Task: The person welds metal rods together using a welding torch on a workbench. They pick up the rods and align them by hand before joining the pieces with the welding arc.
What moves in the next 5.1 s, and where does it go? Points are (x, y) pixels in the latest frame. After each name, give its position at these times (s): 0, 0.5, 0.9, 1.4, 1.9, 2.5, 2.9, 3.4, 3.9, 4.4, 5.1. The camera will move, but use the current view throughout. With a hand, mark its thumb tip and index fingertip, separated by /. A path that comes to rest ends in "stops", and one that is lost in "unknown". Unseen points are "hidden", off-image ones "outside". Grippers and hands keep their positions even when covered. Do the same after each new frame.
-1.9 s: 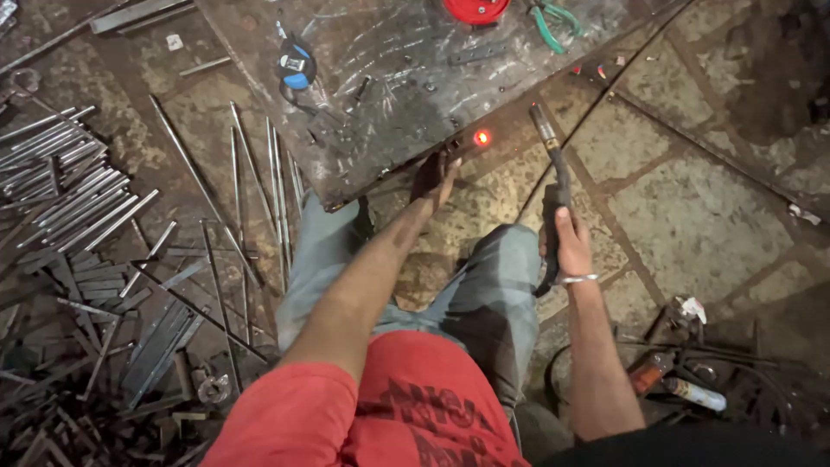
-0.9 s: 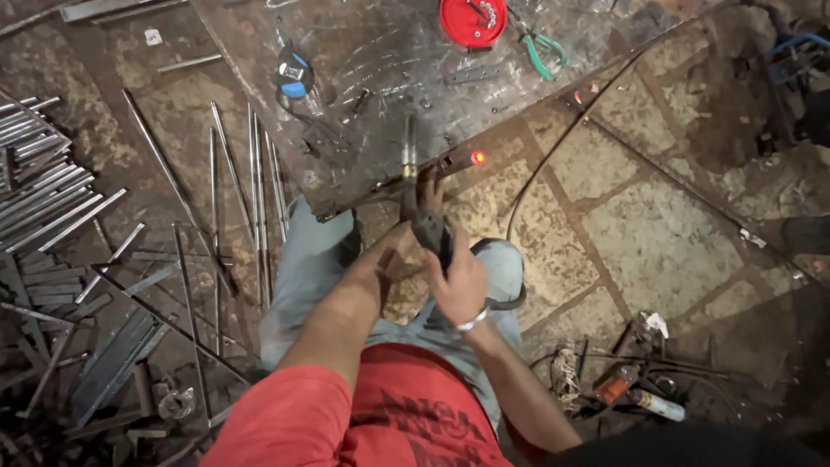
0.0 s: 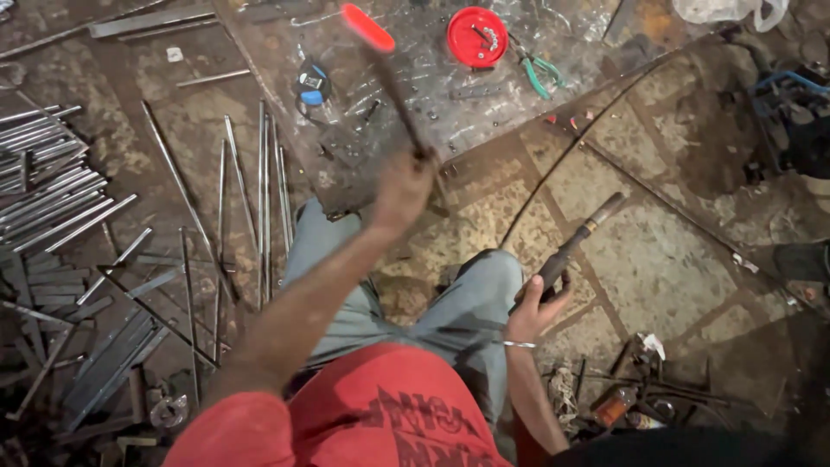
welding torch: (563, 253) (560, 251) (519, 240) (468, 235) (470, 238) (480, 237) (501, 253) (493, 228) (498, 215) (507, 225) (512, 224)
steel rod with nut on its end: (407, 119) (307, 128) (272, 218) (240, 252) (167, 182) (167, 182) hidden hidden hidden hidden hidden
left hand: (433, 161)/(427, 158) (260, 125)/(277, 124) (187, 204)/(198, 205) (207, 222)/(213, 226) (202, 224)/(183, 228) (468, 143)/(466, 112) (553, 230)/(553, 205) (524, 309)/(527, 288) (543, 249)/(546, 227) (600, 14)/(590, 10) outside
right hand: (537, 276)/(562, 270) (536, 275)/(558, 267) (502, 266)/(532, 255) (465, 264)/(490, 242) (468, 268)/(492, 246) (484, 255)/(501, 242) (490, 252)/(508, 238) (485, 260)/(508, 237) (498, 253)/(514, 242) (501, 247)/(523, 236) (507, 243)/(530, 235)

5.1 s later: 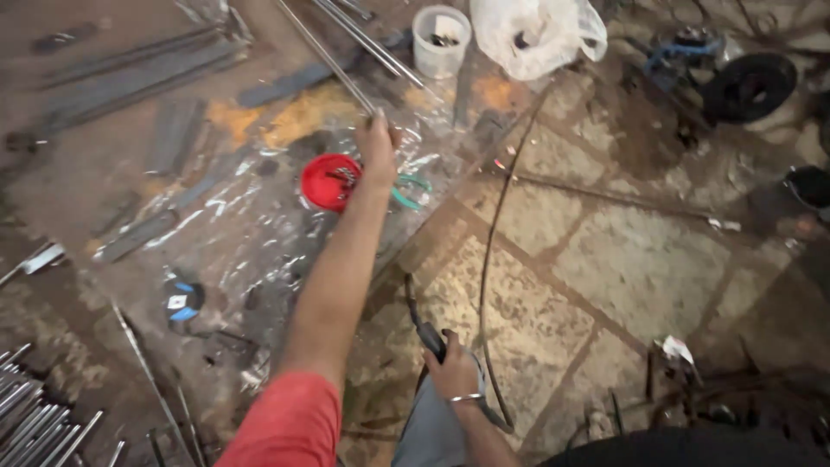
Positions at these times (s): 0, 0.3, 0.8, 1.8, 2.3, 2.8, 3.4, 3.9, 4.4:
welding torch: (424, 328) (423, 329) (425, 343) (443, 325) (433, 327) (431, 326) (431, 330) (439, 340) (409, 368)
steel rod with nut on its end: (329, 58) (259, 197) (131, 284) (216, 400) (348, 395) (366, 340) (357, 317) (359, 322) (366, 320)
left hand: (378, 111)/(382, 118) (321, 295)/(291, 282) (48, 325)/(103, 287) (274, 346)/(287, 338) (375, 362)/(370, 357) (382, 326)/(380, 321) (372, 312)/(368, 306) (372, 318)/(369, 312) (374, 319)/(370, 308)
right hand: (427, 351)/(446, 330) (424, 350)/(444, 328) (430, 365)/(447, 343) (439, 340)/(458, 341) (432, 351)/(452, 345) (432, 349)/(453, 343) (431, 358)/(447, 341) (435, 384)/(446, 363) (398, 412)/(424, 381)

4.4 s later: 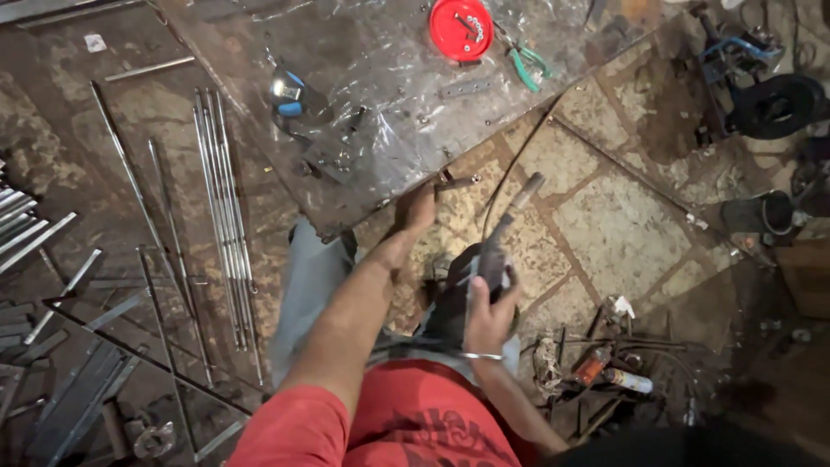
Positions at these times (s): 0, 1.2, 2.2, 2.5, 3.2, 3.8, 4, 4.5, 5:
welding torch: (498, 241) (449, 232) (515, 263) (514, 271) (503, 214) (553, 253) (538, 255) (512, 260) (496, 267)
steel rod with nut on its end: (445, 185) (442, 183) (444, 186) (438, 189) (434, 199) (433, 199) (439, 197) (448, 176) (443, 186)
right hand: (476, 276)/(504, 259) (450, 266)/(475, 243) (499, 301)/(516, 280) (521, 310)/(526, 283) (537, 231)/(528, 221) (548, 287)/(535, 269) (532, 286)/(525, 270) (511, 296)/(510, 277) (529, 289)/(513, 273)

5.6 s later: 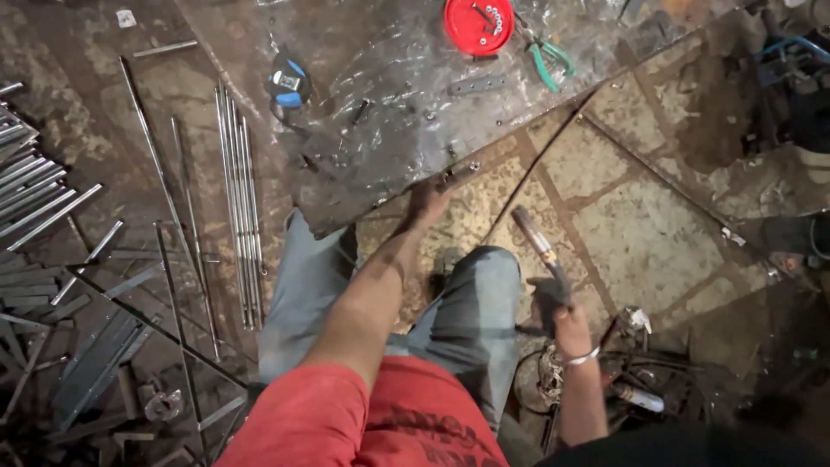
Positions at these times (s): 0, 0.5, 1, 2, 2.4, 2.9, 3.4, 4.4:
welding torch: (554, 275) (545, 285) (539, 261) (518, 265) (517, 259) (520, 260) (502, 269) (555, 257)
left hand: (451, 179)/(447, 183) (457, 185)/(452, 179) (456, 197)/(449, 183) (458, 196)/(451, 181) (450, 197)/(447, 186) (455, 186)/(453, 176) (446, 187)/(447, 170) (521, 281)/(518, 266)
right hand: (561, 310)/(536, 286) (544, 327)/(529, 297) (537, 298)/(534, 283) (519, 299)/(520, 281) (515, 294)/(516, 279) (518, 295)/(518, 280) (503, 302)/(508, 283) (556, 304)/(559, 285)

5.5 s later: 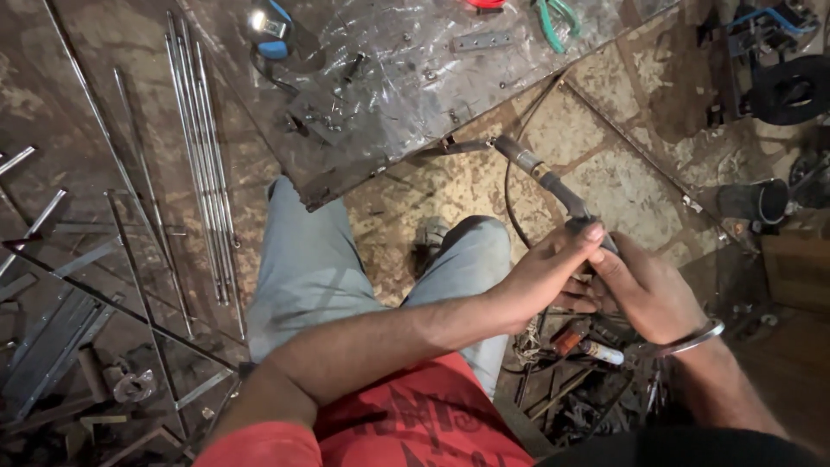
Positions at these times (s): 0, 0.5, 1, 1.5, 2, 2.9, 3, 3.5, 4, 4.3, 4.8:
welding torch: (572, 205) (570, 205) (571, 204) (599, 198) (634, 287) (598, 266) (602, 272) (586, 266) (585, 256) (603, 293) (615, 274)
left hand: (594, 235)/(585, 255) (587, 230)/(584, 256) (587, 233)/(583, 258) (597, 242)/(594, 223) (631, 328)/(633, 288) (620, 254)/(630, 245) (616, 266)/(643, 243) (631, 242)/(623, 254) (665, 231)/(634, 238) (678, 304)/(634, 308) (654, 250)/(648, 214)
right hand: (600, 254)/(604, 257) (599, 252)/(603, 260) (599, 252)/(600, 259) (612, 251)/(598, 240) (639, 321)/(603, 253) (613, 332)/(554, 265) (617, 334)/(556, 267) (581, 300)/(555, 261) (587, 266)/(573, 236) (608, 269)/(599, 277) (612, 314)/(564, 274)

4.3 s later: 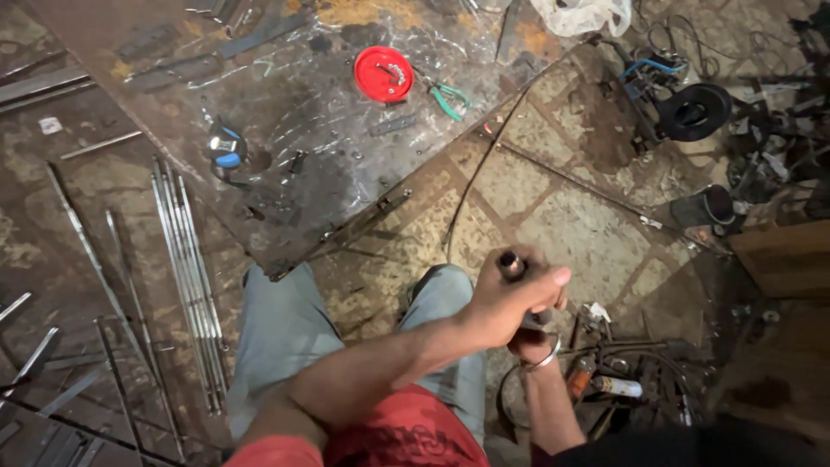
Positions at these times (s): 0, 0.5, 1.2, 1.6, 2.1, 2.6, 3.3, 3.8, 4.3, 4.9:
welding torch: (529, 296) (534, 278) (495, 287) (530, 235) (482, 207) (479, 210) (493, 237) (484, 237) (470, 232) (467, 231)
left hand: (561, 276)/(534, 290) (532, 241)/(528, 219) (518, 243)/(497, 266) (465, 245)/(467, 239) (463, 266)/(469, 269) (463, 266)/(470, 271) (480, 267)/(481, 266) (490, 252)/(500, 271) (477, 245)/(496, 257) (473, 243)/(488, 250)
right hand: (540, 281)/(537, 291) (554, 318)/(510, 297) (505, 339)/(485, 284) (520, 259)/(508, 261) (481, 224)/(480, 242) (476, 220)/(476, 238) (496, 267)/(488, 263) (501, 271)/(502, 283) (490, 263)/(494, 268) (487, 259)/(493, 258)

